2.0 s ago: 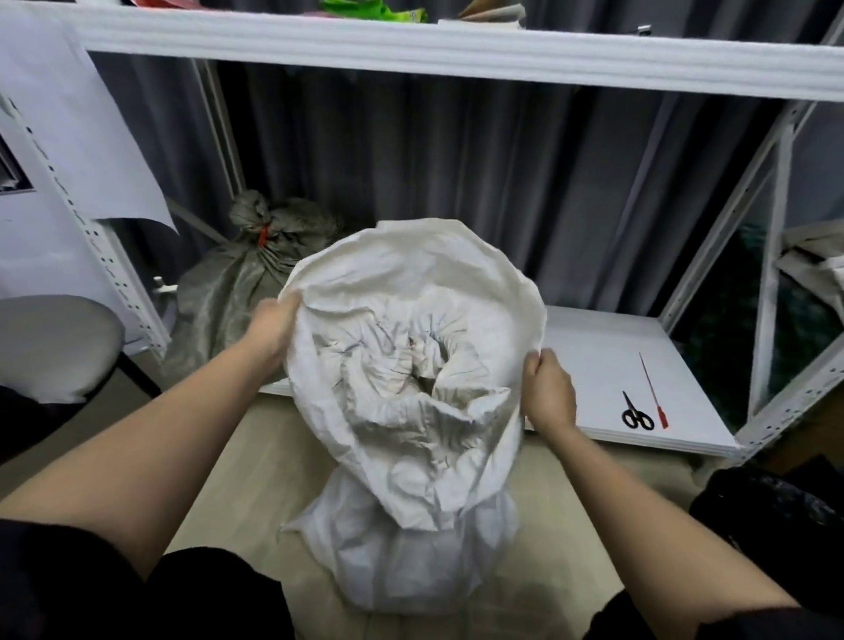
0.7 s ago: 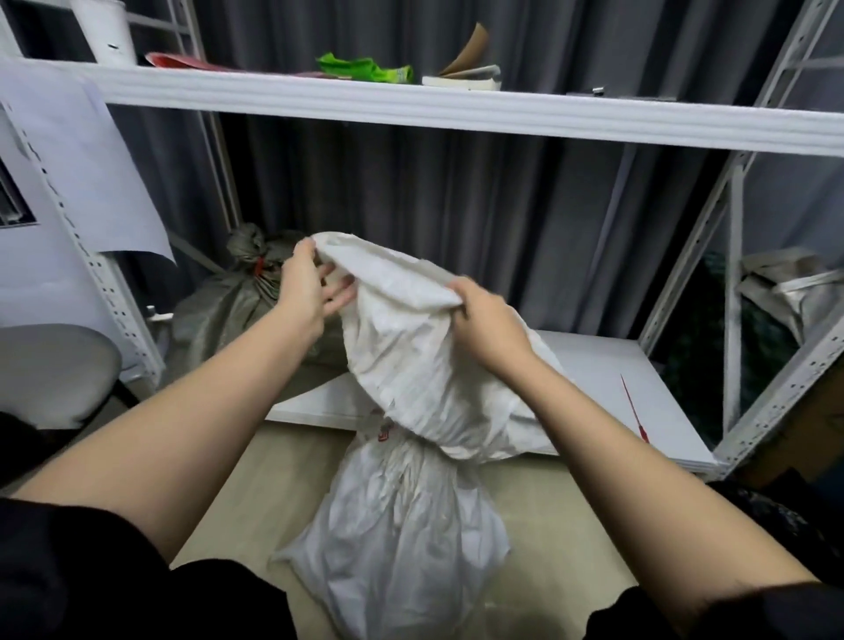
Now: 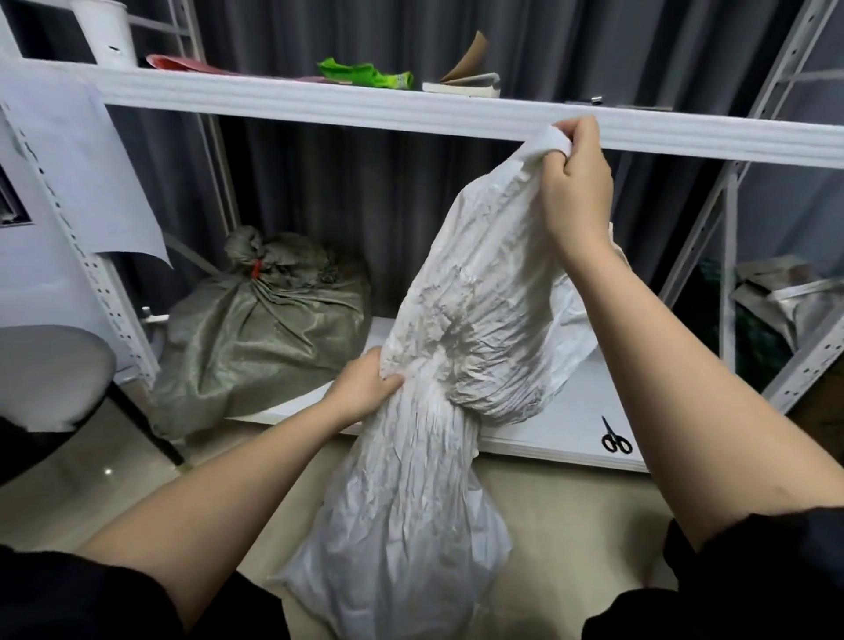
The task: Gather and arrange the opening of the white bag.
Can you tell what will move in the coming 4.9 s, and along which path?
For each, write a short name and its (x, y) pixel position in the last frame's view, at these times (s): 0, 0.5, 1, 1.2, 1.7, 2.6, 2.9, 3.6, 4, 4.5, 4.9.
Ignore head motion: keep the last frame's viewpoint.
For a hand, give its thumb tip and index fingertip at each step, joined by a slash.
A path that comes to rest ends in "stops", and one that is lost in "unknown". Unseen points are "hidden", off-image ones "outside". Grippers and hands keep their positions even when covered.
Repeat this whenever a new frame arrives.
white woven bag: (429, 389) (419, 385) (412, 394) (423, 401) (417, 417) (430, 400) (431, 400) (420, 402) (431, 399) (410, 401) (411, 410)
left hand: (403, 374)/(399, 358) (379, 369)/(389, 346) (370, 372)/(385, 350) (414, 390)/(408, 357) (383, 423)/(418, 405) (413, 400)/(416, 367) (430, 381)/(431, 346) (412, 419)/(409, 384) (459, 435)/(449, 395) (404, 421)/(407, 379) (415, 421)/(419, 378)
right hand: (559, 154)/(549, 137) (495, 244)/(528, 193) (489, 219)/(506, 215) (496, 195)/(503, 198) (450, 292)/(438, 252) (488, 217)/(482, 207) (439, 164)/(453, 150) (504, 257)/(502, 250) (403, 186)/(420, 159) (527, 333)/(511, 307) (493, 361)/(477, 342)

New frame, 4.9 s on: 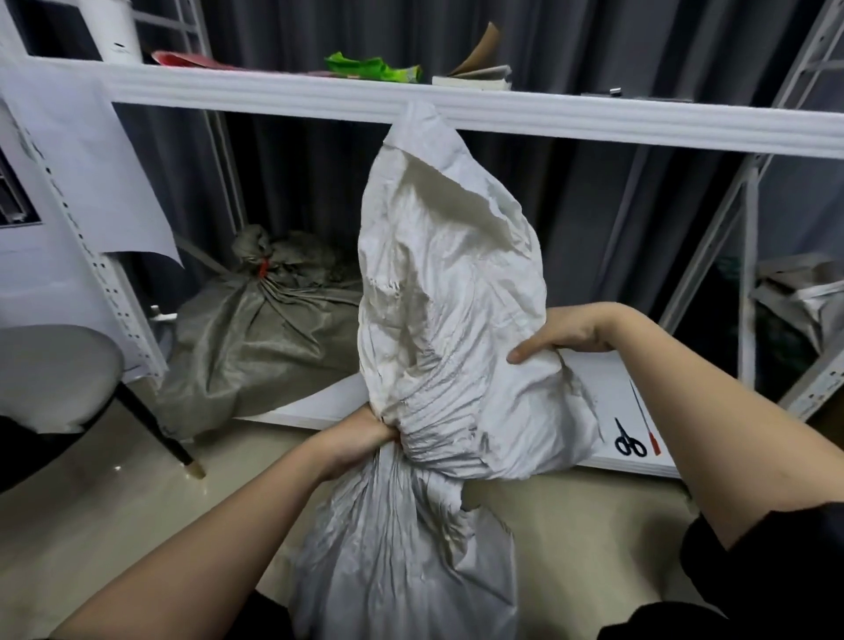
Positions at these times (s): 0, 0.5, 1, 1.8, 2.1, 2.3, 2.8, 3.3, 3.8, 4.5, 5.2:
white woven bag: (422, 416) (444, 403) (438, 399) (425, 396) (439, 396) (443, 400) (443, 401) (458, 401) (441, 416) (448, 426) (451, 483)
left hand: (426, 427)/(430, 382) (465, 459)/(465, 430) (449, 442)/(454, 429) (433, 411)/(445, 414) (482, 436)/(476, 437) (483, 429)/(476, 423) (470, 422)/(465, 419) (472, 445)/(474, 421) (455, 434)/(457, 430) (474, 451)/(464, 451) (449, 461)/(457, 404)
right hand: (508, 366)/(490, 345) (468, 200)/(490, 193) (452, 160)/(469, 177) (501, 285)/(521, 315) (468, 246)/(465, 242) (456, 228)/(459, 227) (437, 364)/(435, 343) (490, 340)/(487, 342) (499, 339)/(491, 352) (460, 411)/(451, 393) (496, 469)/(493, 463)

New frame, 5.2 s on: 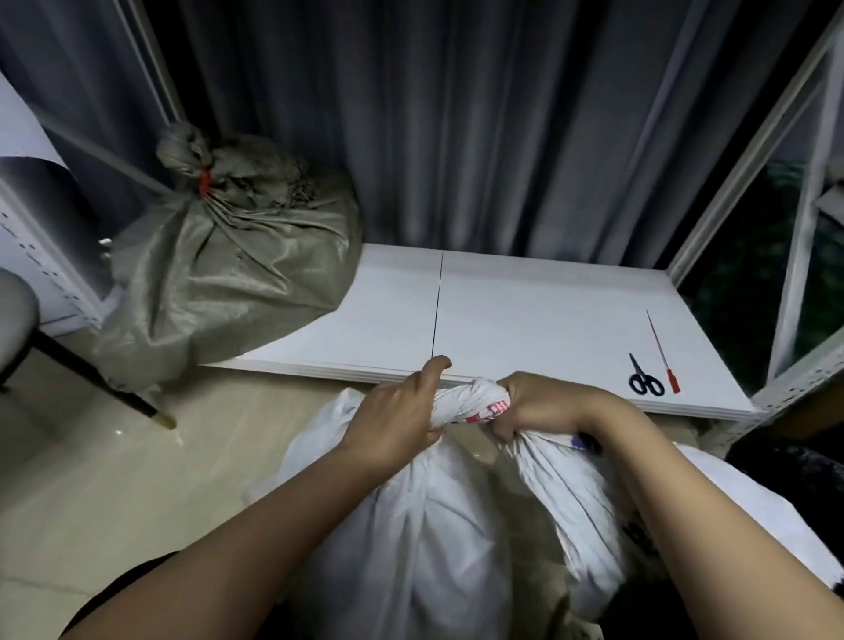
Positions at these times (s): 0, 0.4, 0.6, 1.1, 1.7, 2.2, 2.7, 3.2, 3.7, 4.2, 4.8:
white woven bag: (442, 455) (441, 460) (436, 461) (430, 423) (439, 450) (443, 486) (431, 461) (438, 442) (451, 454) (439, 489) (450, 488)
left hand: (439, 424)/(448, 353) (450, 439)/(465, 384) (457, 401)/(452, 359) (433, 368)/(438, 372) (463, 445)/(465, 416) (468, 439)/(468, 375) (446, 376)/(432, 390) (439, 374)/(446, 387) (472, 430)/(468, 423) (429, 450)/(434, 407) (445, 369)/(445, 367)
right hand: (500, 438)/(497, 429) (492, 466)/(476, 476) (469, 420)/(457, 371) (463, 413)/(437, 380) (487, 388)/(486, 366) (480, 430)/(449, 357) (470, 387)/(463, 368) (450, 390)/(454, 329) (499, 362)/(512, 346) (515, 417)/(500, 381) (432, 389)/(436, 380)

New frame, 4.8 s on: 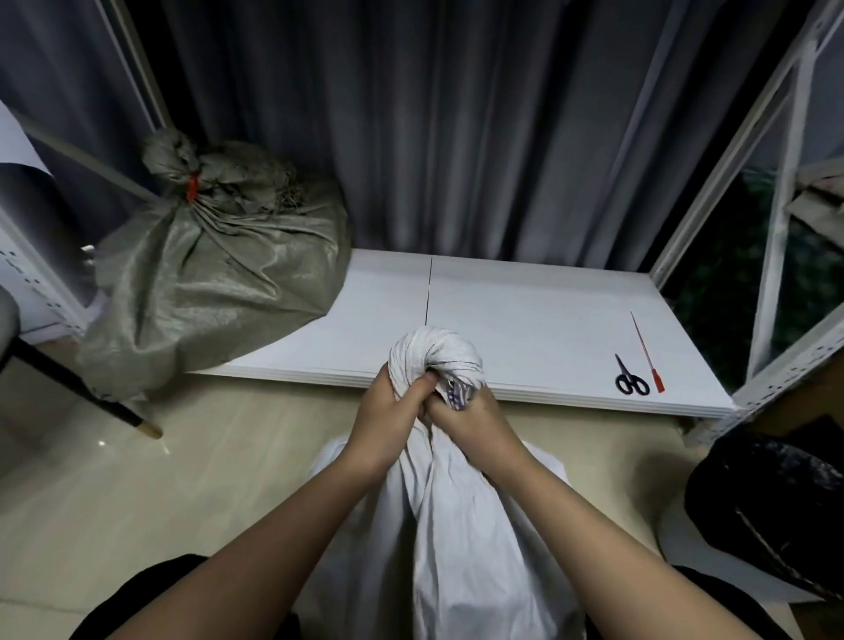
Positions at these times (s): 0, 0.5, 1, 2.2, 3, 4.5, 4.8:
white woven bag: (442, 488) (444, 498) (431, 492) (412, 482) (408, 472) (474, 430) (496, 403)
left hand: (436, 371)/(436, 369) (484, 428)/(457, 378) (429, 364)/(425, 355) (415, 349)/(413, 348) (406, 331)/(405, 333) (496, 346)/(480, 349) (515, 336)/(497, 338)
right hand: (423, 391)/(427, 382) (421, 421)/(411, 420) (392, 450)/(439, 363) (404, 476)/(440, 391) (396, 430)/(428, 359) (566, 375)/(565, 375) (638, 394)/(656, 379)

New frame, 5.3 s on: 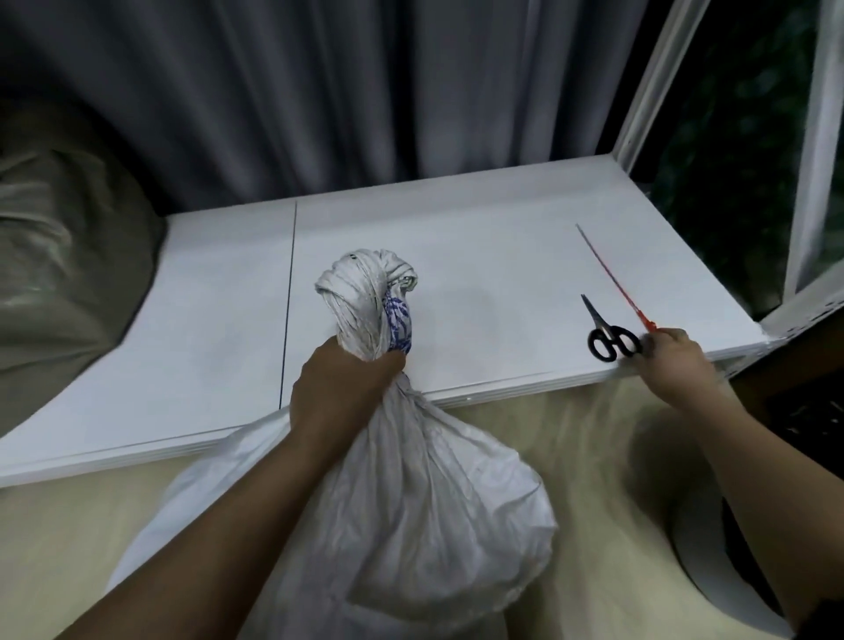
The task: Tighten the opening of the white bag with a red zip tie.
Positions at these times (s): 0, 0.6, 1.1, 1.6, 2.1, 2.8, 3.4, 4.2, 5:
white woven bag: (376, 468) outside outside outside outside outside outside outside outside
red zip tie: (622, 290) (374, 353) outside hidden hidden hidden hidden hidden hidden
left hand: (400, 348)/(383, 344) (255, 485)/(217, 452) outside/(103, 591) outside/(103, 606) outside/(65, 608) outside outside outside outside
right hand: (629, 356)/(638, 361) (501, 357)/(469, 335) (256, 627)/(215, 624) (201, 636)/(247, 617) outside outside outside outside outside

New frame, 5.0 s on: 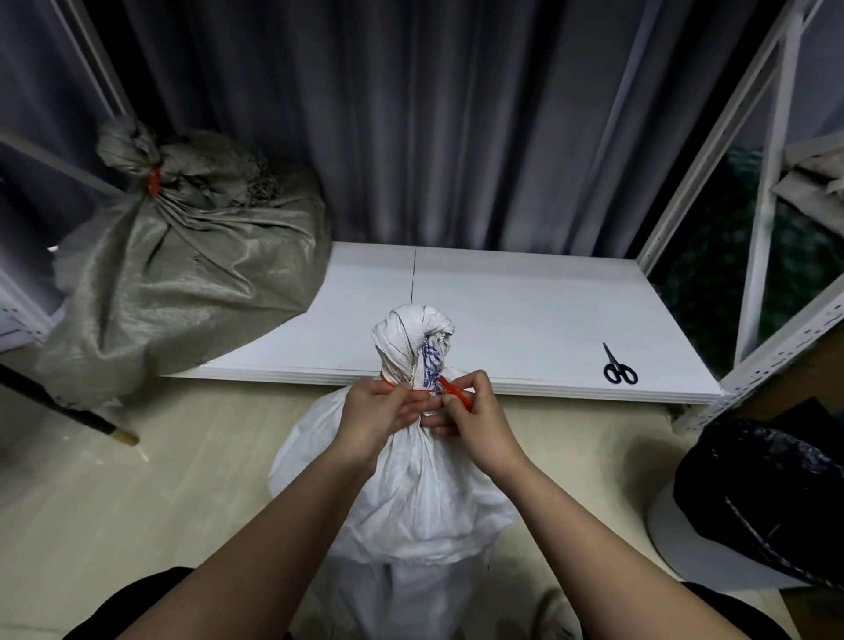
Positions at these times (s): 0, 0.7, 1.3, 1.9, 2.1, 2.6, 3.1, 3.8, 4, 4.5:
red zip tie: (438, 387) (437, 388) (433, 391) (432, 399) (430, 404) (425, 407) (411, 409) (415, 397) (414, 397) (412, 390)
left hand: (409, 379)/(415, 394) (408, 381)/(420, 396) (409, 383)/(397, 396) (415, 386)/(403, 398) (417, 392)/(404, 403) (410, 390)/(410, 404) (415, 397)/(400, 411) (416, 400)/(403, 411) (412, 402)/(398, 410) (400, 394)/(389, 400)
right hand: (445, 393)/(451, 390) (445, 396)/(449, 391) (448, 383)/(432, 391) (435, 392)/(422, 394) (432, 391)/(425, 398) (434, 398)/(430, 427) (416, 405)/(416, 433) (424, 396)/(419, 423) (425, 398)/(422, 425) (425, 406)/(424, 435)

